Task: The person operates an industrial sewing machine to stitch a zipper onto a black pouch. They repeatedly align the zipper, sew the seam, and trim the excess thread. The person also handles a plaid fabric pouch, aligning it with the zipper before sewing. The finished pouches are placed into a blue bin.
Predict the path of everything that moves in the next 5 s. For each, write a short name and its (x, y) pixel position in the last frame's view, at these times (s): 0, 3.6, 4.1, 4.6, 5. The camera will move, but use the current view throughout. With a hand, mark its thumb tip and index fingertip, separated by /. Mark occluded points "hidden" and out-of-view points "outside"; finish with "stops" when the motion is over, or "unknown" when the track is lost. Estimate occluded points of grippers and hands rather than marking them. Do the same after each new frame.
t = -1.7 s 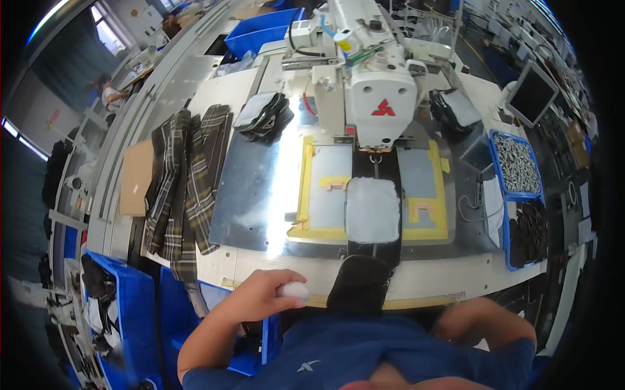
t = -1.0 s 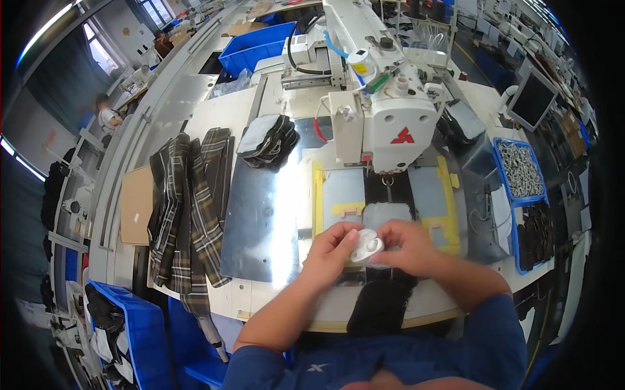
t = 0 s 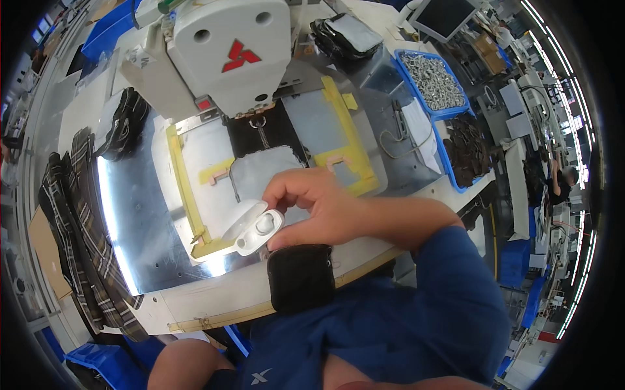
white earbud case: (255, 229) (205, 359) hidden hidden hidden
left hand: outside (206, 360)/(204, 348) (207, 306)/(204, 304) (219, 313)/(218, 313) (221, 280)/(215, 270)

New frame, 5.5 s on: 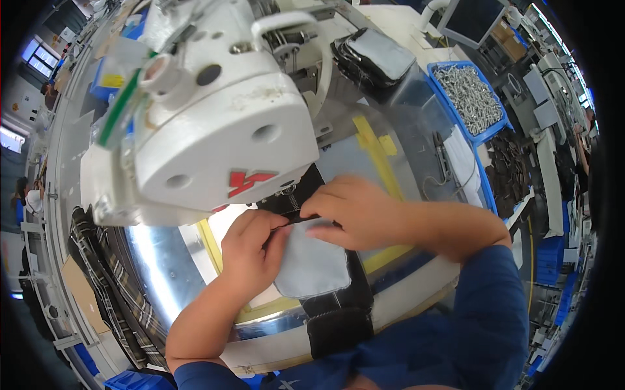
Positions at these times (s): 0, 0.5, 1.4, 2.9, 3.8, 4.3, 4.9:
grey-lined pouch end panel: (311, 258) (316, 264) (317, 263) (296, 228) (289, 225) (298, 225) (302, 222)
left hand: (284, 228)/(281, 223) (291, 241)/(288, 229) (288, 240)/(288, 233) (252, 200)/(247, 188) (251, 193)/(245, 181) (257, 194)/(253, 182) (256, 195)/(254, 183)
right hand: (314, 225)/(312, 216) (317, 234)/(311, 228) (310, 232)/(309, 225) (296, 183)/(303, 178) (289, 178)/(297, 178) (299, 174)/(305, 172) (299, 172)/(312, 171)

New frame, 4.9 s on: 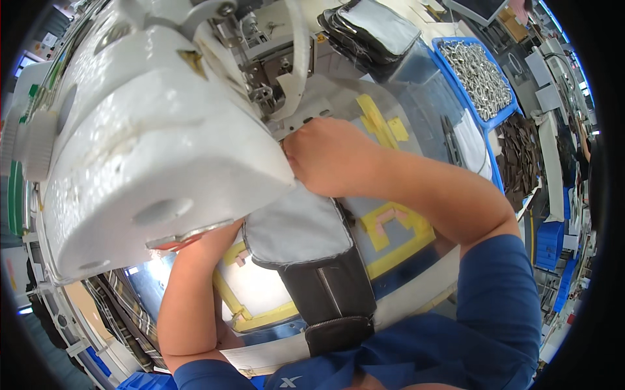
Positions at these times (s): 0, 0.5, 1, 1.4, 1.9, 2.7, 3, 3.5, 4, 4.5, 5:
black zippered pouch body: (323, 276) (323, 276) (323, 276) (323, 276) (323, 276) (323, 276) (323, 276) (323, 276) (323, 276) (323, 275) (331, 260)
grey-lined pouch end panel: (296, 224) (298, 221) (297, 222) (298, 227) (310, 231) (301, 230) (301, 228) (295, 229) (305, 217) (288, 222) (365, 165)
left hand: (243, 194)/(239, 181) (246, 192)/(241, 177) (239, 201)/(233, 186) (272, 277)/(244, 249) (309, 281)/(295, 221) (300, 284)/(286, 233) (298, 285)/(285, 234) (298, 287)/(286, 231) (311, 290)/(311, 232) (327, 348)/(339, 335) (325, 362)/(328, 347)
right hand: (290, 168)/(305, 164) (291, 165)/(309, 162) (292, 168)/(308, 167) (297, 166)/(315, 165) (298, 166)/(312, 163) (296, 174)/(289, 168) (298, 174)/(290, 170) (289, 177)/(272, 163) (305, 154)/(312, 150) (327, 250)/(324, 216) (388, 213)/(391, 194)

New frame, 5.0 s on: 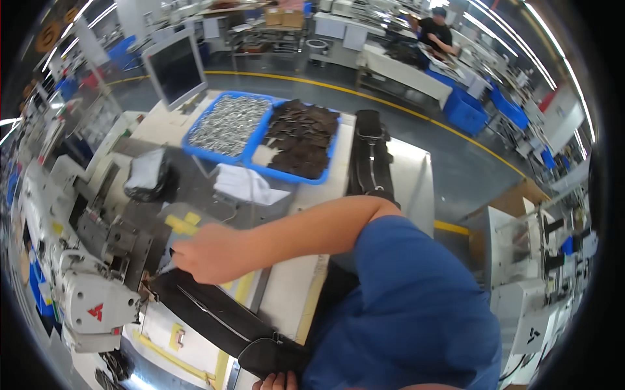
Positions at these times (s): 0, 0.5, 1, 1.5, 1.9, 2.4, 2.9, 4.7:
black zippered pouch body: (220, 320) (325, 219) (358, 191) hidden hidden hidden hidden hidden
grey-lined pouch end panel: (176, 259) (344, 110) (357, 142) hidden hidden hidden hidden hidden
plaid and black zipper panel: hidden hidden hidden outside outside outside outside (190, 337)
left hand: (303, 385)/(290, 375) (291, 346)/(296, 335) (275, 327)/(263, 313) outside outside outside unknown
right hand: (199, 274)/(192, 263) (355, 93)/(355, 88) (330, 84)/(334, 79) (244, 226)/(244, 223) (246, 229)/(245, 224) (244, 234)/(242, 228) (280, 379)/(252, 372) (157, 314)/(152, 306)

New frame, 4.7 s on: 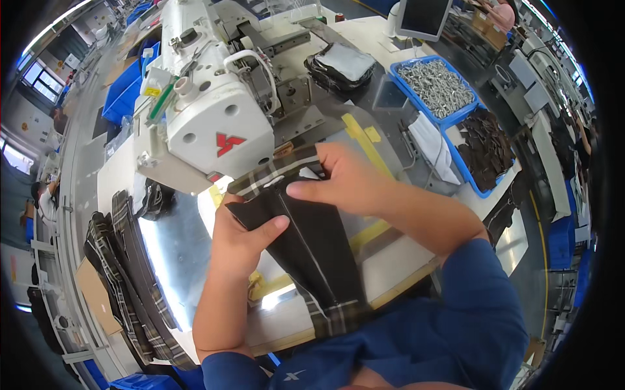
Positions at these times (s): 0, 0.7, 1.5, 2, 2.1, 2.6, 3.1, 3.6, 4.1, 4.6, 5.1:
plaid and black zipper panel: (308, 239) (315, 225) (314, 228) (309, 227) (310, 228) (303, 235) (297, 243) (307, 271) (314, 275) (303, 266) (297, 264)
left hand: (283, 216)/(265, 188) (321, 263)/(313, 231) (303, 261)/(294, 251) (300, 281)/(314, 273) (299, 277)/(314, 277) (305, 281)/(321, 284) (287, 274)/(293, 279) (302, 286)/(308, 293) (304, 290)/(309, 293) (292, 301)/(270, 285) (286, 287)/(293, 273)
right hand: (292, 192)/(286, 180) (323, 235)/(311, 215) (317, 250)/(303, 225) (317, 253)/(305, 229) (319, 259)/(305, 234) (311, 261)/(297, 238) (329, 251)/(303, 216) (325, 247)/(317, 239) (327, 266)/(321, 255) (331, 271)/(324, 260) (331, 279)/(323, 272)

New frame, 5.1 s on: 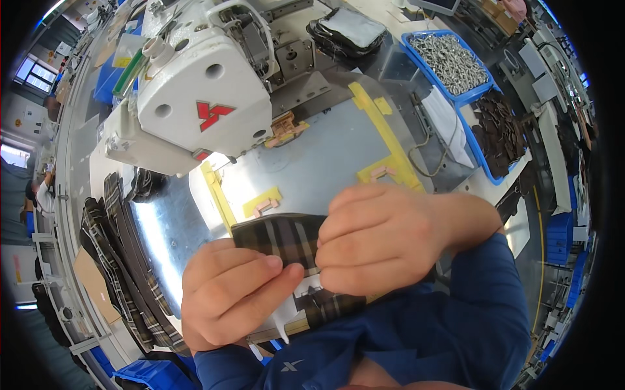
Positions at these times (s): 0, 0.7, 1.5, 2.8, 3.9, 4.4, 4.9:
plaid and black zipper panel: (298, 263) (307, 245) (333, 226) (330, 212) (329, 217) (332, 217) (335, 211)
small brown leather tab: hidden hidden hidden hidden hidden (477, 127) (454, 110)
left hand: (285, 284)/(293, 272) (308, 275)/(308, 271) (299, 195)/(265, 168) (325, 219)/(296, 156) (318, 219)/(288, 157) (318, 217)/(287, 157) (326, 215)/(298, 156)
right hand: (338, 279)/(329, 271) (342, 270)/(335, 265) (308, 155)/(320, 148) (310, 179)/(306, 155) (404, 118)/(406, 110) (475, 137)/(480, 126) (455, 115)/(455, 108)

